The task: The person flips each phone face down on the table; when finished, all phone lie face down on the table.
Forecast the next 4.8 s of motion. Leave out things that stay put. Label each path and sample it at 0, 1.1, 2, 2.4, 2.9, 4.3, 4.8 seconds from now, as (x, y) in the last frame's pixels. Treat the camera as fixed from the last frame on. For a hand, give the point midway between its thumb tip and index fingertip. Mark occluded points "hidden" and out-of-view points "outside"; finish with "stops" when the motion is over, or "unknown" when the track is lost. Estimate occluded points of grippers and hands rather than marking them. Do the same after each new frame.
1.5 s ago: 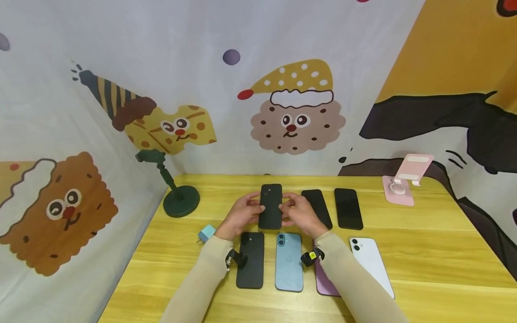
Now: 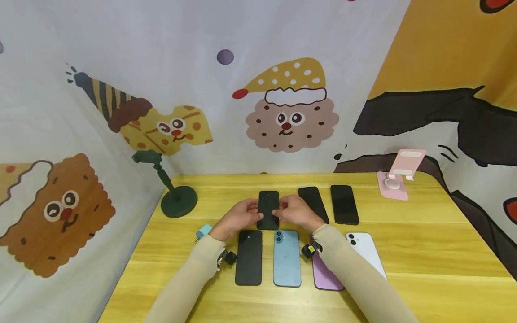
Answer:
left hand: (263, 208) (293, 202) (303, 204) (297, 201) (299, 197) (315, 200) (303, 195)
right hand: (276, 208) (311, 196) (320, 200) (315, 200) (312, 200) (315, 192) (318, 191)

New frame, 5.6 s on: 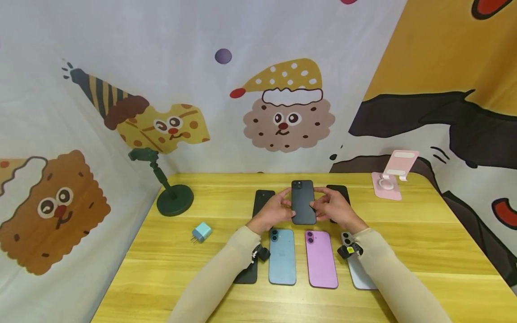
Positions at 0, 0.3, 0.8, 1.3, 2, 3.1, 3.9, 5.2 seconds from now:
left hand: (296, 200) (293, 204) (292, 206) (292, 205) (295, 202) (324, 198) (332, 199) (326, 201)
right hand: (313, 197) (312, 200) (310, 201) (309, 202) (308, 202) (332, 190) (345, 191) (339, 196)

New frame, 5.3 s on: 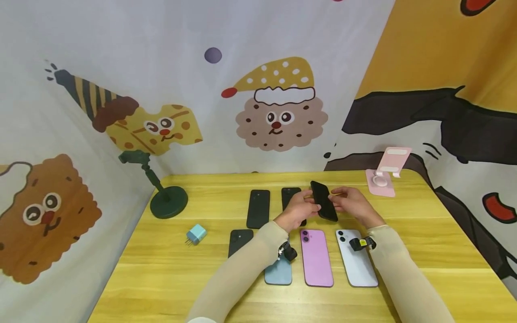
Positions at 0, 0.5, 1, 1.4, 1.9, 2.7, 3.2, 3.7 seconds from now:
left hand: (319, 199) (321, 196) (328, 197) (331, 199) (315, 195) (313, 193) (315, 199) (316, 202)

